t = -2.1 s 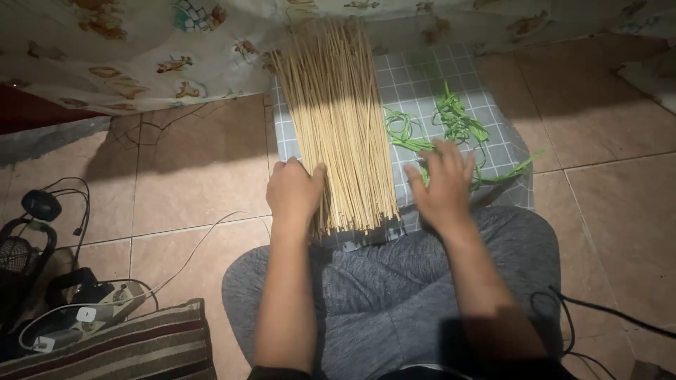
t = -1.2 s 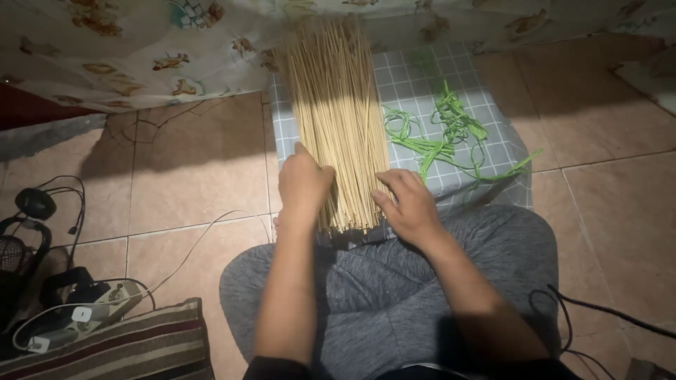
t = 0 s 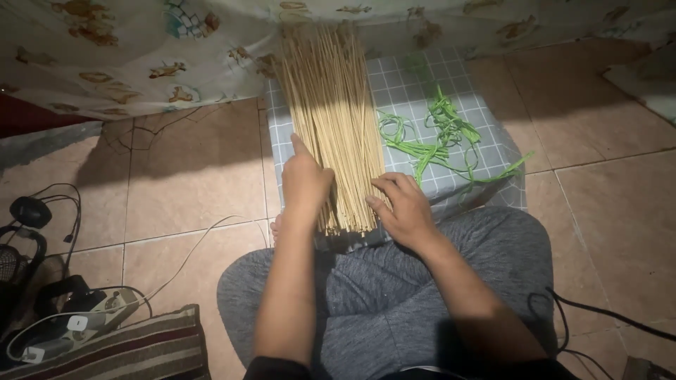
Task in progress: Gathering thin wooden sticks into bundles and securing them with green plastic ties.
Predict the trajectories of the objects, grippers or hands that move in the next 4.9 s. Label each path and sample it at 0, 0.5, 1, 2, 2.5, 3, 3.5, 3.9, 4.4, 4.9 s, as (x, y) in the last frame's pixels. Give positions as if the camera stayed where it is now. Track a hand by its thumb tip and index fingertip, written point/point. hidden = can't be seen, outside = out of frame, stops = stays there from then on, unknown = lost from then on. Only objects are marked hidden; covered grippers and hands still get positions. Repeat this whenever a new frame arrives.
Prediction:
bundle of thin wooden sticks: hidden (294, 133) (299, 138) (293, 122) (296, 116) (296, 114) (269, 103) (270, 107) (257, 109) (266, 106)
left hand: (322, 176)/(293, 141) (310, 169)/(282, 143) (318, 169)/(302, 147) (325, 154)/(294, 142) (331, 153)/(293, 144) (336, 155)/(300, 140) (316, 143)/(281, 132) (317, 143)/(280, 132) (304, 142)/(270, 132) (316, 144)/(277, 130)
right hand: (367, 197)/(373, 184) (367, 196)/(373, 183) (368, 194)/(373, 183) (370, 195)/(375, 181) (370, 194)/(375, 179) (355, 225)/(353, 220) (358, 232)/(354, 235) stops

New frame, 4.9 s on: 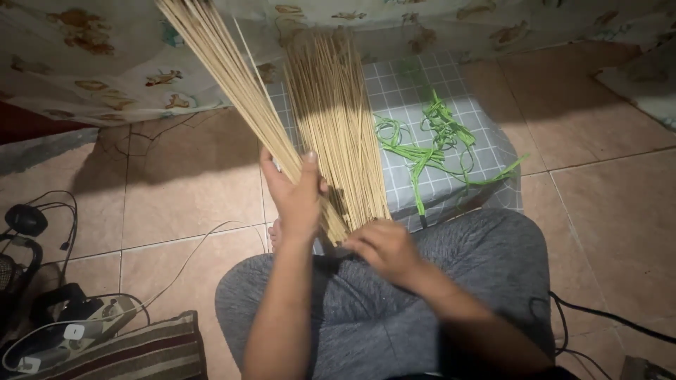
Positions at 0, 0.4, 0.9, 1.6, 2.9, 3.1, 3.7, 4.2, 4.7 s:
bundle of thin wooden sticks: (259, 116) (196, 115) (185, 122) (222, 105) (240, 109) (242, 99) (398, 99) (224, 95) (227, 90)
left hand: (310, 154)/(270, 140) (307, 162)/(294, 158) (339, 178)/(321, 165) (346, 180)/(336, 177) (301, 158)/(299, 160) (296, 156)/(295, 159) (382, 216)/(363, 173) (294, 157)/(299, 156) (302, 154)/(302, 154)
right hand: (348, 241)/(348, 240) (377, 196)/(350, 186) (367, 192)/(356, 197) (370, 197)/(359, 198) (386, 187)/(384, 187) (387, 186)/(387, 183) (328, 166)/(330, 149) (456, 160)/(451, 148) (422, 146)/(414, 134)

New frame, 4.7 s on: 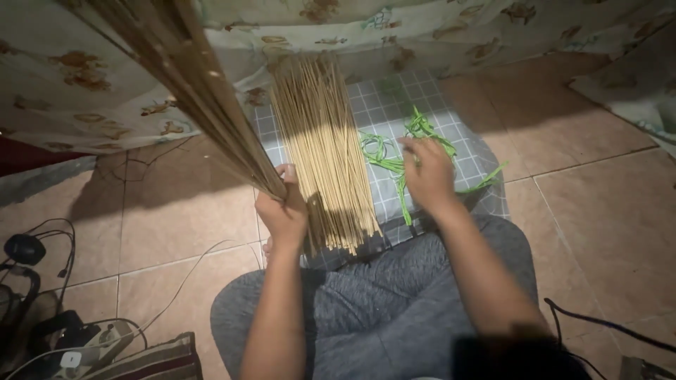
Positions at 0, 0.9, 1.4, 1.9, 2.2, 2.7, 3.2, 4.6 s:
bundle of thin wooden sticks: (217, 111) (332, 115) (319, 110) (226, 127) (251, 126) (309, 127) (232, 135) (285, 147)
green plastic tie: hidden (366, 168) (468, 79) (342, 161) (343, 176) (341, 190) (432, 145) (349, 172)
left hand: (291, 168)/(292, 168) (349, 175)/(345, 155) (318, 184)/(322, 181) (285, 172)/(288, 181) (297, 181)/(300, 189) (337, 199)/(337, 194) (282, 168)/(282, 187) (317, 190)/(317, 199)
right hand: (408, 154)/(399, 143) (372, 154)/(362, 150) (569, 47)/(572, 27) (639, 227)/(633, 216) (643, 216)/(642, 203) (359, 207)/(351, 187) (433, 173)/(433, 158) (341, 202)/(352, 204)

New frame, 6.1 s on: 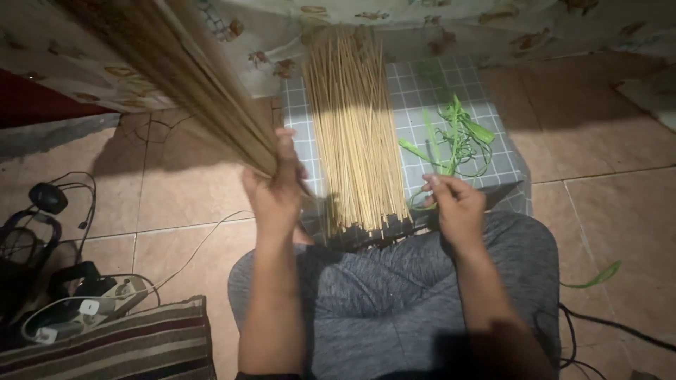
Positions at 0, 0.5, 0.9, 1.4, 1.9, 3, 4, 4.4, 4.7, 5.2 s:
bundle of thin wooden sticks: (206, 100) (247, 96) (246, 102) (272, 111) (295, 112) (273, 114) (255, 248) (328, 288) (326, 286) (284, 296)
green plastic tie: (433, 169) (427, 167) (389, 174) (372, 187) (370, 187) (410, 217) (477, 220) (408, 169) (411, 174) (455, 200)
left hand: (285, 135)/(294, 142) (309, 142)/(305, 142) (313, 146)/(324, 161) (338, 156)/(350, 167) (350, 154)/(353, 181) (341, 158)/(345, 181) (384, 246)/(375, 222) (443, 233)/(426, 229) (423, 240)/(427, 243) (422, 314)/(414, 246)
right hand: (431, 181)/(425, 180) (422, 183)/(416, 181) (384, 202)/(382, 192) (355, 225)/(358, 206) (355, 235)/(357, 218) (349, 241)/(363, 232) (467, 222)/(459, 197) (430, 232)/(431, 209) (399, 241)/(394, 228) (439, 237)/(435, 223)

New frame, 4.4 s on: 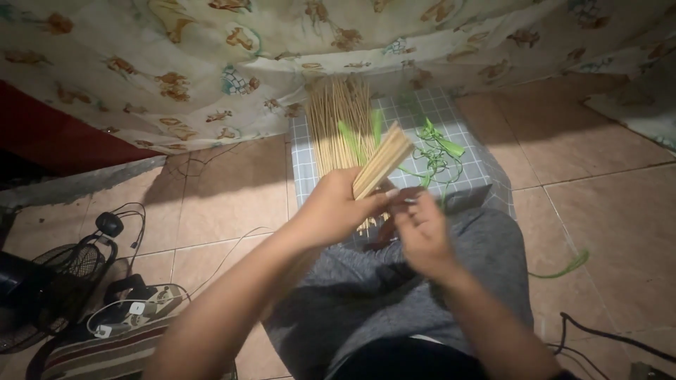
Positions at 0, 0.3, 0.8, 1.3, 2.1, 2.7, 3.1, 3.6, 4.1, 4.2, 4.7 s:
bundle of thin wooden sticks: (312, 243) (309, 239) (280, 250) (289, 255) (276, 217) (272, 205) (216, 213) (293, 225) (217, 216) (224, 219) (204, 231)
green plastic tie: (375, 164) (373, 164) (404, 179) (400, 186) (361, 195) (356, 180) (385, 191) (354, 186) (368, 201) (387, 226) (363, 203)
left hand: (392, 199)/(383, 200) (377, 203)/(381, 206) (379, 257)/(377, 216) (390, 259)/(382, 236) (350, 179)/(356, 173) (327, 176)/(333, 163) (336, 179)/(330, 184) (327, 178)/(318, 186) (340, 197)/(334, 203) (361, 214)/(351, 218) (340, 199)/(333, 205)
right hand: (395, 212)/(395, 194) (368, 215)/(364, 206) (396, 207)/(393, 198) (399, 211)/(394, 207) (388, 228)/(378, 219) (410, 236)/(400, 222) (421, 202)/(420, 212) (403, 237)/(404, 240) (439, 195)/(423, 192) (430, 148)/(414, 140) (444, 276)/(422, 260)

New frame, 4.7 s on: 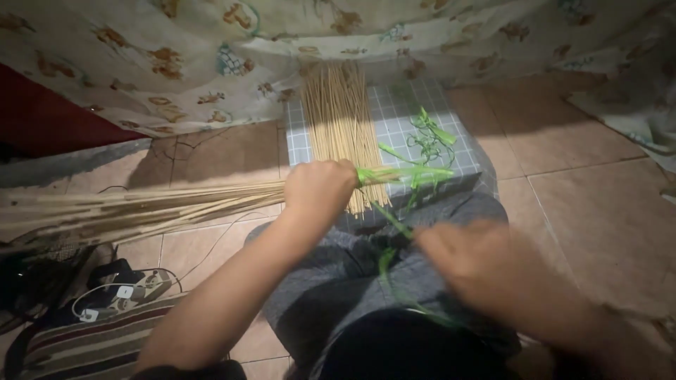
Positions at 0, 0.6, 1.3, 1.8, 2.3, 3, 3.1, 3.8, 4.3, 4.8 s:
bundle of thin wooden sticks: (206, 203) (255, 209) (267, 219) (273, 213) (270, 218) (300, 233) (265, 234) (349, 282) (368, 275) (365, 262)
green plastic tie: (367, 177) (393, 194) (398, 205) (416, 226) (411, 223) (416, 219) (387, 192) (383, 207) (388, 203) (389, 198)
left hand: (343, 174)/(335, 180) (355, 181)/(357, 190) (370, 199)/(364, 200) (382, 207)/(382, 213) (375, 208)/(379, 216) (376, 211)/(379, 220) (359, 193)/(359, 200) (376, 184)/(382, 194) (381, 192)/(385, 187) (383, 185)/(391, 186)
right hand: (446, 245)/(425, 230) (402, 232)/(398, 226) (403, 245)/(401, 248) (417, 171)/(414, 165) (445, 202)/(438, 198) (429, 201)/(418, 197) (411, 233)/(404, 230) (397, 224)/(401, 231) (398, 190)/(401, 207) (412, 186)/(413, 202)

